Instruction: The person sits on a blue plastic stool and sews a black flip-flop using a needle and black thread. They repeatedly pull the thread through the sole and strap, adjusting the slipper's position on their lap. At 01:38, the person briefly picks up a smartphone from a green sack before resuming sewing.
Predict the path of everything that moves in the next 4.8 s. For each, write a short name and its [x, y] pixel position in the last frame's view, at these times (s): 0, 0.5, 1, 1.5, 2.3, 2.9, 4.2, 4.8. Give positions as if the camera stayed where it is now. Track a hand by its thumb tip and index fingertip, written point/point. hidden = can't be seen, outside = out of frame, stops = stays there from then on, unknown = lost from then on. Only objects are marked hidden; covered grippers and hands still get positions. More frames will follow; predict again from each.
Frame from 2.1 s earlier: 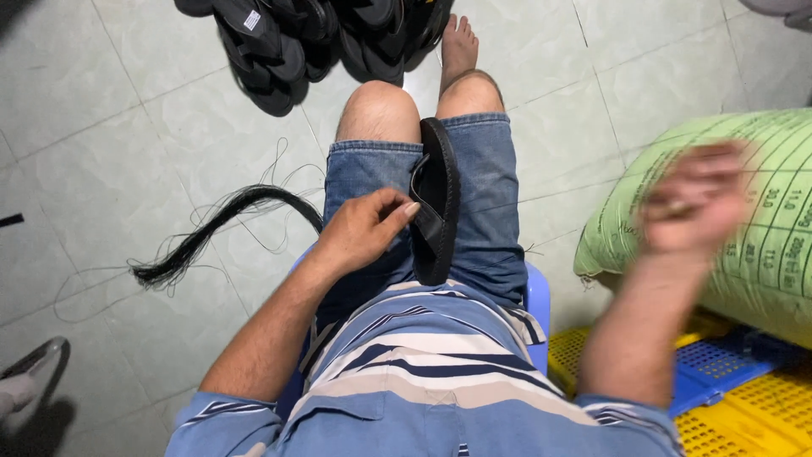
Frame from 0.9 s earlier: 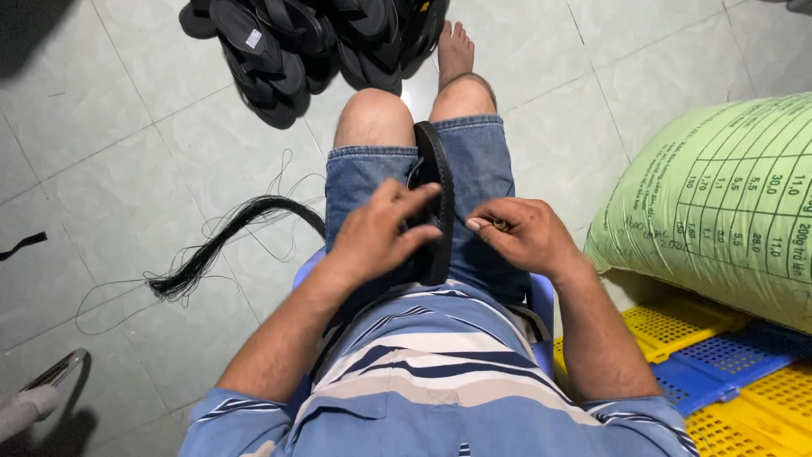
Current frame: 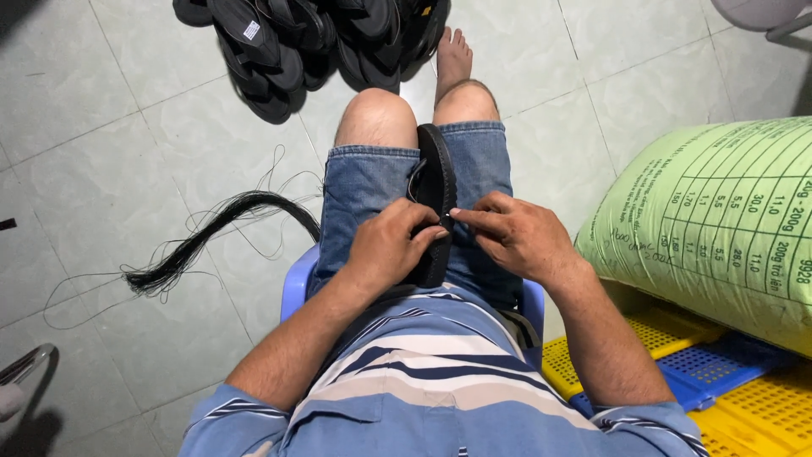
sewing awl needle with handle: [467, 217] [473, 219] [466, 216] [470, 219] [509, 229] [488, 220] [742, 189] [481, 221]
black thread strand: [443, 218] [444, 217] [446, 215] [456, 221] [464, 223] [433, 220] [420, 209] [430, 222]
left hand: [441, 231]/[436, 218] [457, 227]/[459, 217] [449, 227]/[452, 217] [447, 229]/[456, 222] [424, 205]/[443, 193] [411, 247]/[418, 217] [397, 219]/[399, 223] [377, 262]/[389, 273]
right hand: [479, 237]/[457, 216] [480, 235]/[463, 216] [471, 227]/[458, 213] [473, 225]/[459, 213] [488, 242]/[483, 200] [470, 218]/[465, 217] [769, 119]/[780, 117] [464, 219]/[458, 212]

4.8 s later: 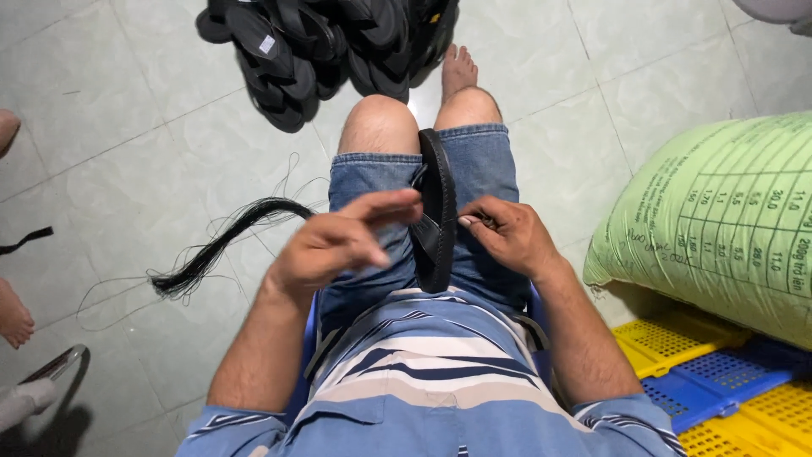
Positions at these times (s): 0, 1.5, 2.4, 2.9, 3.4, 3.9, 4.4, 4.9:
sewing awl needle with handle: [482, 221] [466, 216] [471, 214] [477, 218] [471, 217] [512, 219] [489, 226] [650, 187]
black thread strand: [429, 221] [443, 216] [452, 215] [462, 219] [446, 214] [473, 213] [434, 222] [423, 222]
left hand: [373, 259]/[384, 269] [441, 231]/[439, 215] [452, 224]/[454, 216] [449, 229]/[457, 223] [434, 217]/[443, 185] [436, 207]/[456, 191] [416, 247]/[423, 212] [406, 211]/[405, 216]
right hand: [465, 219]/[459, 213] [482, 238]/[461, 215] [475, 226]/[462, 211] [478, 232]/[465, 214] [477, 229]/[465, 213] [522, 228]/[498, 205] [464, 223]/[469, 240] [705, 120]/[712, 114]

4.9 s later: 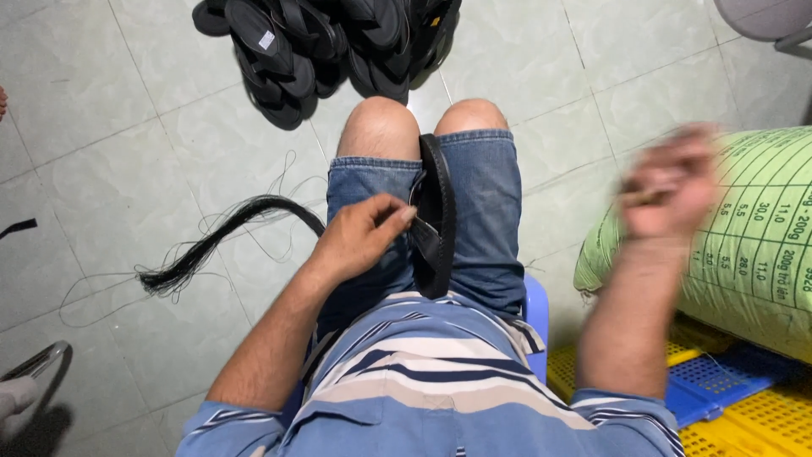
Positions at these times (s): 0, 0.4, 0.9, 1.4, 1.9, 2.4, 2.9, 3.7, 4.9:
sewing awl needle with handle: [647, 197] [484, 227] [485, 231] [504, 215] [463, 225] [476, 224] [471, 222] [473, 224] [469, 235]
black thread strand: [426, 225] [429, 228] [452, 228] [444, 226] [436, 225] [444, 224] [451, 223] hidden [427, 226]
left hand: [410, 213]/[407, 218] [409, 247]/[409, 252] [437, 230]/[440, 213] [415, 230]/[417, 231] [432, 234]/[432, 213] [452, 230]/[455, 223] [446, 233]/[451, 226] [444, 232]/[461, 204] [415, 231]/[420, 199]
right hand: [701, 134]/[708, 129] [468, 227]/[465, 210] [466, 228]/[459, 221] [495, 216]/[477, 191] [480, 242]/[461, 223] [481, 241]/[465, 220] [477, 237]/[464, 218] [477, 242]/[462, 220] [454, 232]/[439, 225]

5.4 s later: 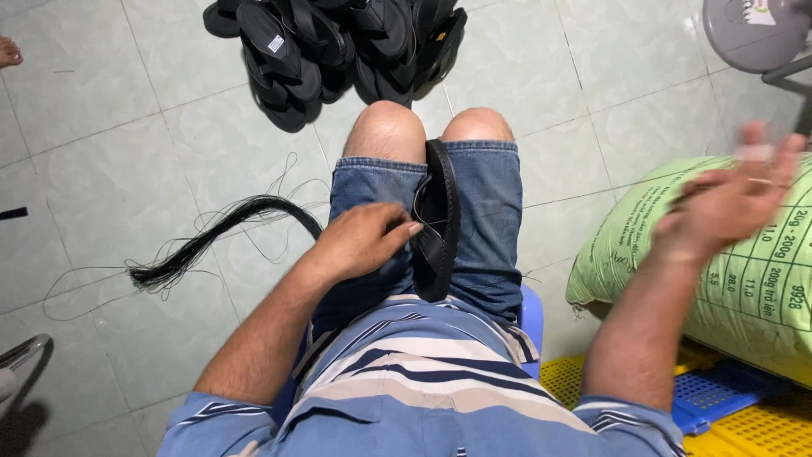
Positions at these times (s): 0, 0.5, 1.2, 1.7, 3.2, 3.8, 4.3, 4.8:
sewing awl needle with handle: [688, 198] [491, 225] [498, 226] [467, 220] [478, 219] [513, 223] [496, 222] [520, 211]
black thread strand: [546, 203] [439, 226] [435, 220] [432, 217] [461, 217] [473, 220] [442, 232] [434, 227]
left hand: [416, 226]/[403, 236] [400, 215]/[422, 221] [459, 248]/[464, 222] [418, 211]/[424, 196] [449, 222]/[460, 212] [426, 217]/[455, 204] [430, 233]/[437, 209] [424, 203]/[423, 202]
right hand: [763, 153]/[805, 140] [472, 225]/[467, 215] [467, 230]/[462, 210] [482, 236]/[464, 217] [482, 236]/[470, 217] [514, 231]/[500, 208] [478, 221]/[479, 233] [500, 193]/[497, 212]

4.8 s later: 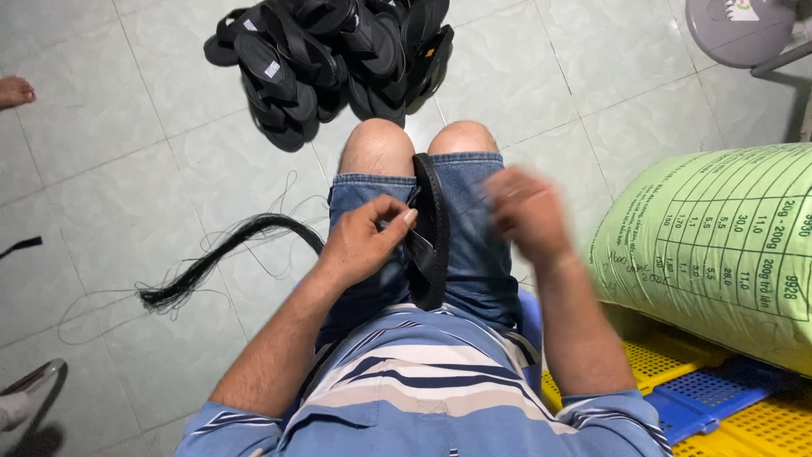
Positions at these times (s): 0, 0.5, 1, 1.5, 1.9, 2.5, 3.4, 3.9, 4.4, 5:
sewing awl needle with handle: [505, 218] [477, 225] [480, 227] [478, 219] [456, 223] [468, 223] [465, 223] [466, 225] [490, 223] [477, 214]
black thread strand: [422, 237] [422, 236] [446, 228] [430, 225] [417, 222] [424, 228] [433, 235] [442, 229] [451, 223] [426, 235]
left hand: [411, 215]/[411, 214] [402, 244]/[401, 247] [435, 242]/[435, 217] [440, 246]/[442, 242] [330, 202]/[352, 186] [441, 232]/[445, 224] [417, 242]/[414, 239] [435, 235]/[447, 207] [424, 226]/[438, 204] [419, 209]/[421, 209]
right hand: [485, 202]/[483, 220] [470, 231]/[459, 206] [458, 224]/[455, 221] [460, 229]/[452, 208] [473, 241]/[450, 220] [481, 239]/[460, 224] [474, 236]/[461, 222] [475, 242]/[457, 222] [470, 229]/[469, 224] [446, 213]/[444, 203]

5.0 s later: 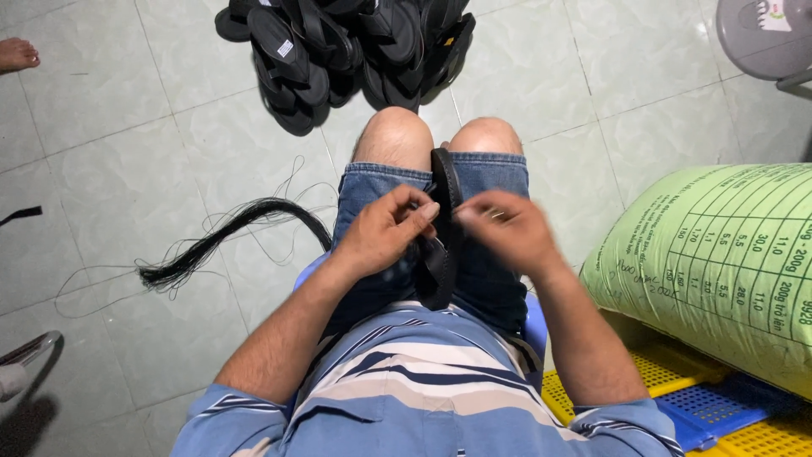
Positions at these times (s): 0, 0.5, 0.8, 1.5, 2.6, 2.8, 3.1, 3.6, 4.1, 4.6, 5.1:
sewing awl needle with handle: [492, 216] [520, 232] [496, 227] [493, 235] [484, 224] [483, 223] [481, 221] [482, 223] [523, 217] [521, 218] [499, 233]
black thread strand: [438, 234] [554, 142] [464, 225] hidden hidden hidden hidden [463, 224] [487, 215] [469, 223] [438, 238]
left hand: [433, 207]/[435, 207] [434, 237]/[442, 229] [396, 245]/[414, 262] [468, 256]/[474, 222] [456, 228]/[461, 221] [458, 228]/[463, 219] [458, 228]/[461, 218] [451, 231]/[461, 224] [450, 211]/[474, 197] [440, 239]/[456, 192] [425, 231]/[434, 196]
right hand: [459, 212]/[458, 202] [512, 236]/[495, 200] [477, 221]/[474, 215] [474, 237]/[473, 227] [495, 239]/[471, 222] [496, 238]/[473, 221] [488, 231]/[474, 218] [490, 240]/[473, 221] [538, 238]/[511, 210] [499, 214]/[494, 211] [466, 235]/[486, 246]

